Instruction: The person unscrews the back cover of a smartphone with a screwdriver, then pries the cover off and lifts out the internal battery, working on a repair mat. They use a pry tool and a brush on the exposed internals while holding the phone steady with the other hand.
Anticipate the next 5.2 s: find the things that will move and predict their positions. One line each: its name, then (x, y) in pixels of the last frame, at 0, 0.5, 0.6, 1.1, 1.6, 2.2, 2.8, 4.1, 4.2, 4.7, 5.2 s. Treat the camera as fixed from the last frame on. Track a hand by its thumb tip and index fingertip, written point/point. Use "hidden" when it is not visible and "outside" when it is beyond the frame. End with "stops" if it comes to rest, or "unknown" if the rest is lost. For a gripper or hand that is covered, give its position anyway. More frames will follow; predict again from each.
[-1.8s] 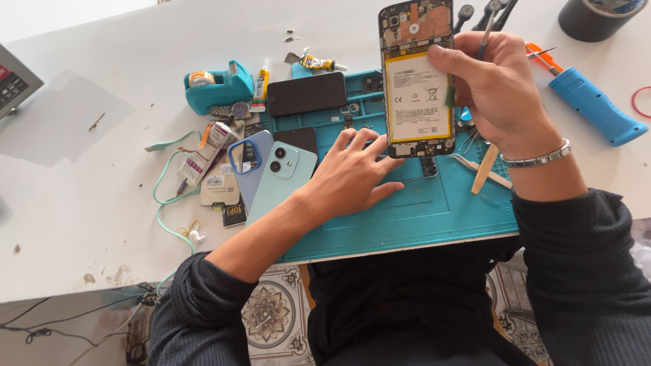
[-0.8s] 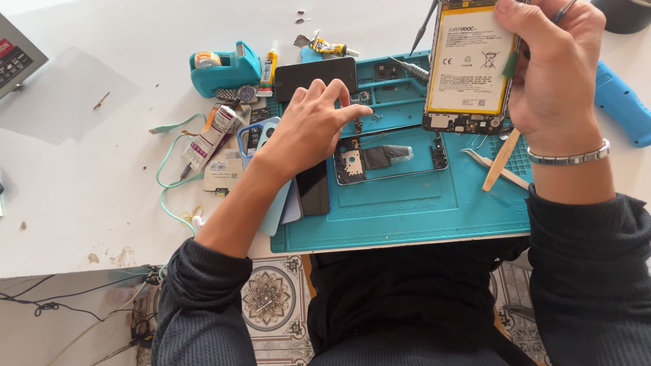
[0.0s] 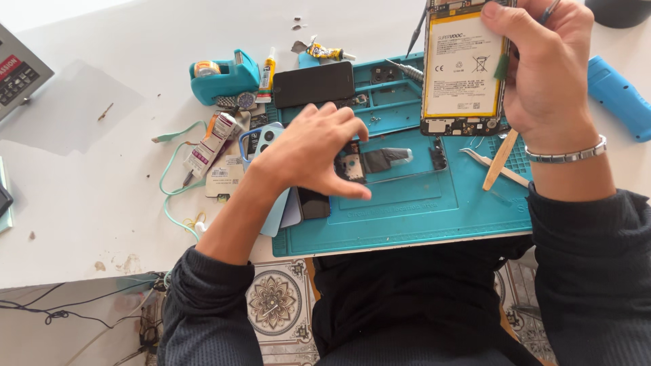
opened smartphone with yellow-edged battery: (466, 49) (463, 53) (461, 55) (459, 59) (459, 59) (400, 96) (406, 201) (406, 196) stops
black phone inner frame: (392, 157) (395, 145) stops
thin blue-handled metal pry tool: (549, 11) (543, 15) (540, 16) (537, 19) (537, 19) (460, 67) (389, 176) (432, 96) (445, 72) (422, 71) (419, 103)
left hand: (365, 195)/(358, 136) (364, 178)/(362, 132) (363, 178)/(361, 134) (364, 173)/(367, 124) (365, 179)/(368, 118) (358, 117)/(351, 61) (374, 192)/(366, 149) (347, 184)/(344, 156) (348, 189)/(344, 156) (374, 231)/(375, 170) (381, 229)/(389, 169)
right hand: (494, 12)/(490, 18) (490, 12)/(488, 17) (487, 15)/(484, 18) (484, 21)/(479, 20) (482, 22)/(479, 19) (411, 80)/(412, 89) (379, 198)/(385, 175) (410, 106)/(407, 92) (428, 79)/(421, 69) (419, 58)/(409, 73) (421, 91)/(411, 103)

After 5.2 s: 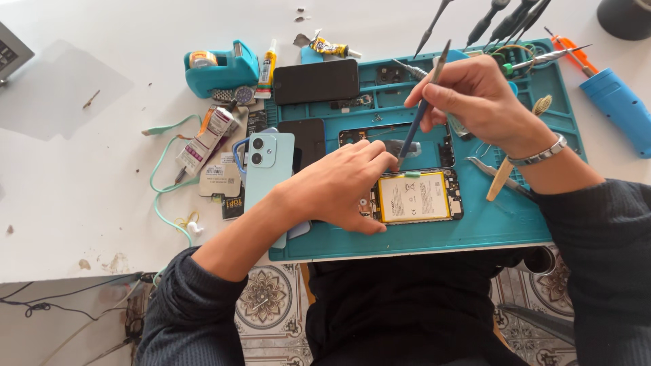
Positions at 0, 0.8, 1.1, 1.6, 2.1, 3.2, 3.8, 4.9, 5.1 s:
thin blue-handled metal pry tool: (424, 104) (391, 128) (389, 131) (382, 126) (381, 133) (374, 127) (354, 139) (362, 139) (359, 150)
left hand: (379, 230)/(390, 169) (365, 184)/(369, 104) (365, 187)/(369, 108) (365, 186)/(365, 115) (366, 188)/(364, 114) (365, 188)/(361, 113) (364, 190)/(353, 137) (366, 189)/(368, 119) (367, 190)/(371, 120)
right hand: (427, 91)/(415, 103) (393, 118)/(387, 130) (393, 117)/(386, 130) (383, 118)/(382, 130) (385, 124)/(374, 123) (376, 131)/(366, 119) (357, 134)/(336, 127) (365, 145)/(340, 135) (360, 155)/(339, 150)

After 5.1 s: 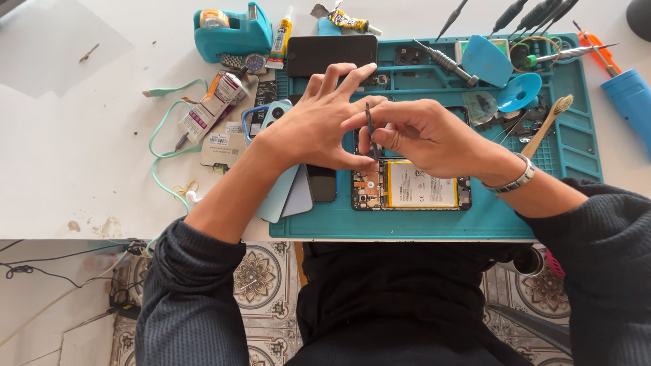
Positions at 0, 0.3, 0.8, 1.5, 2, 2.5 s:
thin blue-handled metal pry tool: (370, 132) (367, 134) (363, 136) (344, 129) (336, 129) (340, 126)
left hand: (372, 175)/(382, 104) (373, 178)/(385, 104) (371, 176)/(385, 97) (353, 178)/(366, 65) (344, 170)/(347, 50) (351, 182)/(353, 55)
right hand: (371, 137)/(349, 130) (370, 143)/(347, 135) (370, 143)/(347, 131) (363, 145)/(339, 131) (354, 143)/(352, 151) (353, 142)/(352, 143)

